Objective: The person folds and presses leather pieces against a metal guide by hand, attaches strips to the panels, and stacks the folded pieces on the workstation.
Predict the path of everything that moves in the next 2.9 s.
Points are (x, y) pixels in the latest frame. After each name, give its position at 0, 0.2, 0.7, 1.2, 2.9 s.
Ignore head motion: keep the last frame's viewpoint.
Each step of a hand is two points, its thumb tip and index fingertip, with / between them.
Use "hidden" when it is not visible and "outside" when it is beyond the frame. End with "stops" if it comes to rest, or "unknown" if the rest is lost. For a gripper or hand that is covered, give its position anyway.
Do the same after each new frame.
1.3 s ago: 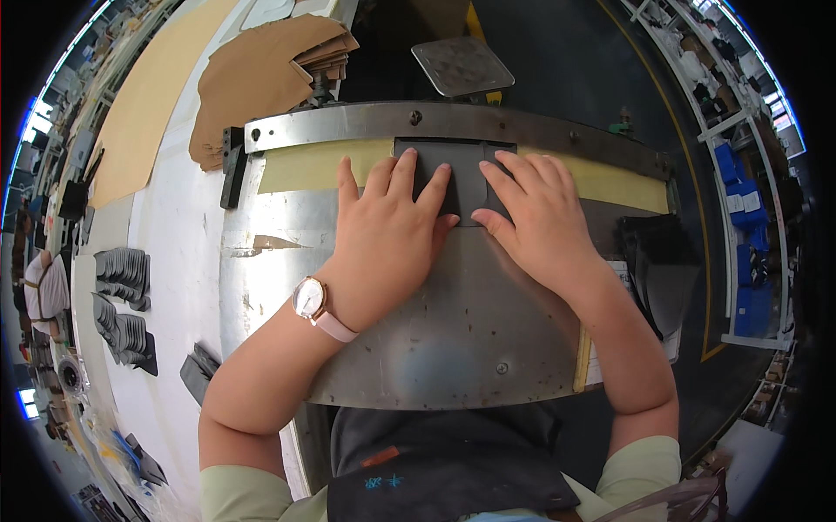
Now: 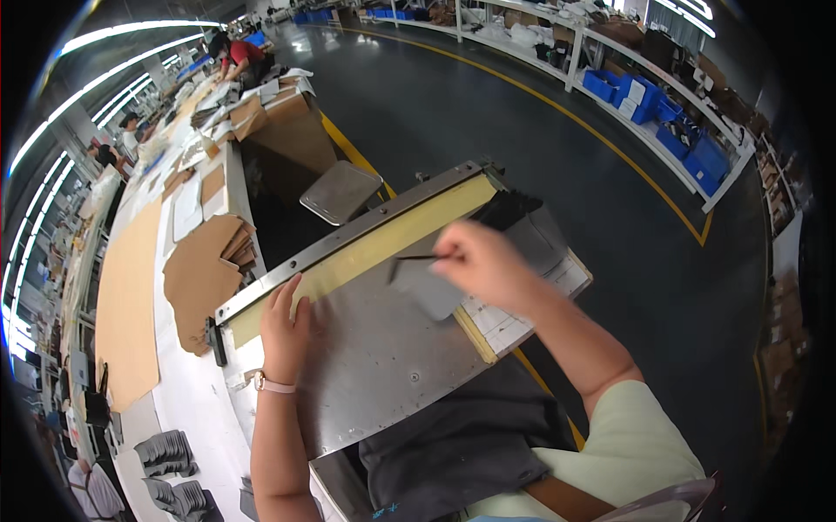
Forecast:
dark gray leather piece: (428, 283) (535, 245) (509, 251) (510, 258) (517, 250)
left hand: (303, 301)/(297, 276) (300, 297)/(288, 267) (351, 296)/(333, 265) (496, 250)/(474, 215) (344, 518)/(357, 520)
right hand: (437, 267)/(446, 256) (528, 232)/(541, 216) (505, 224)/(531, 193) (502, 244)/(529, 204) (450, 310)/(443, 275)

